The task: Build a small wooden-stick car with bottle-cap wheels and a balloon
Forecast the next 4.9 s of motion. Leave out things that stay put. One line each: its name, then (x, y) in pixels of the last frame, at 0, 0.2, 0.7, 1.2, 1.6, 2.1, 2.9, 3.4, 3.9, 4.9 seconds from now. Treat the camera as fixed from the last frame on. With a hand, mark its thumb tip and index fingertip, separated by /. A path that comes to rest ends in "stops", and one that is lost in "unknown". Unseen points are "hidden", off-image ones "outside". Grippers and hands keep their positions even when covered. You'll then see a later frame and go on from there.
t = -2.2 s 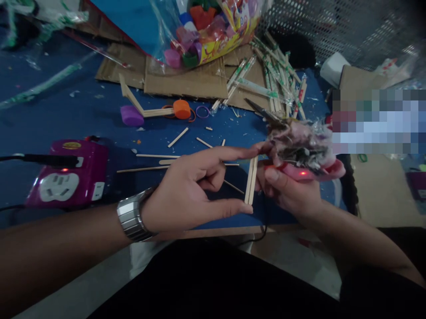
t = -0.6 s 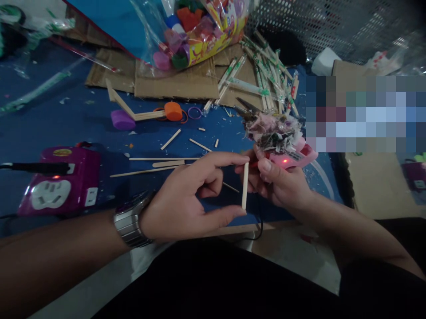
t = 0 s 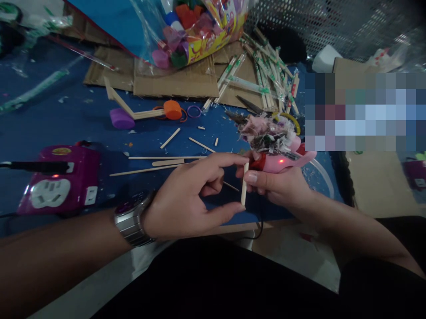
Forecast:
bundle of short wooden sticks: (244, 184) (244, 185) (245, 175) (242, 176) (246, 176) (242, 179) (235, 184) (235, 181) (236, 181) (237, 169)
pink hot glue gun: (272, 140) (270, 140) (283, 140) (279, 151) (294, 150) (282, 166) (268, 167) (264, 157) (268, 162) (279, 152)
left hand: (237, 200)/(246, 161) (238, 204)/(246, 162) (240, 193)/(232, 177) (231, 184)/(232, 182) (234, 180)/(234, 180) (241, 190)/(236, 180) (240, 198)/(237, 187) (240, 198)/(236, 183) (243, 194)/(239, 176) (223, 175)/(212, 189)
right hand: (237, 178)/(239, 173) (241, 177)/(235, 175) (241, 175)/(244, 171) (238, 181)/(241, 173) (240, 184)/(244, 169) (235, 188)/(229, 185) (235, 189)/(229, 178) (234, 184)/(223, 165) (234, 178)/(235, 171) (237, 174)/(235, 161)

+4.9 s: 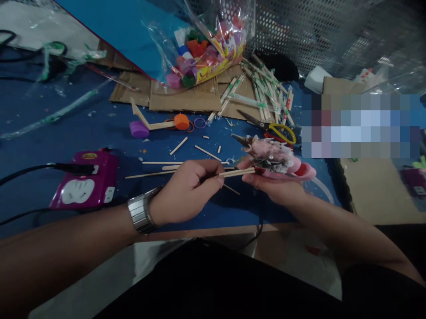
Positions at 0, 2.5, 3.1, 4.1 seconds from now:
bundle of short wooden sticks: (237, 173) (228, 177) (231, 186) (236, 188)
pink hot glue gun: (274, 158) (271, 172) (262, 175) (261, 154)
left hand: (225, 178)/(215, 190) (247, 188)/(227, 187) (253, 195)/(229, 203) (243, 211)/(236, 174)
right hand: (237, 177)/(235, 167) (232, 198)/(225, 175) (235, 206)/(227, 179) (233, 173)/(244, 180)

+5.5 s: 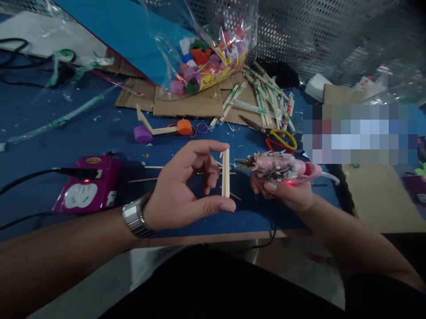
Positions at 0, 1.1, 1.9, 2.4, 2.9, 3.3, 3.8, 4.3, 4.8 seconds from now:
pink hot glue gun: (280, 167) (278, 183) stops
left hand: (240, 206)/(227, 150) (238, 217)/(224, 148) (238, 217)/(226, 148) (238, 220)/(226, 149) (238, 222)/(226, 151) (238, 223)/(228, 152) (238, 224)/(229, 153) (237, 222)/(230, 153) (237, 227)/(230, 153)
right hand: (261, 185)/(246, 170) (261, 207)/(254, 195) (262, 209)/(250, 200) (262, 208)/(248, 194) (260, 207)/(252, 199) (260, 207)/(248, 197) (260, 205)/(249, 193) (262, 206)/(251, 191) (262, 206)/(251, 188)

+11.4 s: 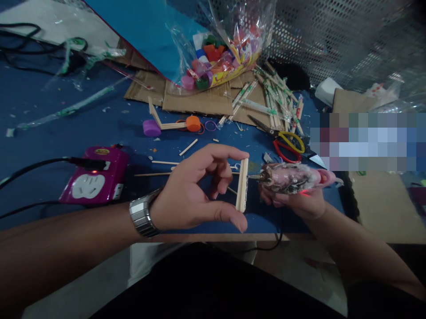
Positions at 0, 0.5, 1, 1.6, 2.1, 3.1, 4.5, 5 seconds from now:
left hand: (248, 240)/(247, 160) (248, 240)/(248, 161) (247, 243)/(250, 162) (253, 241)/(249, 162) (252, 242)/(249, 162) (249, 242)/(250, 162) (249, 243)/(251, 161) (250, 221)/(253, 154)
right hand: (272, 200)/(261, 179) (272, 199)/(259, 180) (273, 198)/(260, 182) (275, 195)/(263, 185) (275, 193)/(269, 191) (275, 189)/(261, 178) (276, 189)/(259, 173) unknown

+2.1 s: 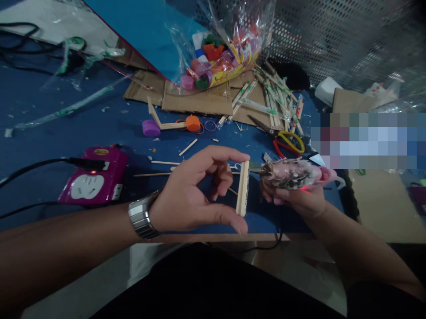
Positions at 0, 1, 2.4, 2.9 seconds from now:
bundle of short wooden sticks: (243, 188) (243, 189) (243, 189) (242, 179)
left hand: (252, 242)/(249, 162) (249, 242)/(250, 163) (249, 243)/(251, 162) (250, 222)/(253, 155)
right hand: (275, 194)/(269, 192) (275, 189)/(261, 178) (276, 189)/(259, 173) unknown

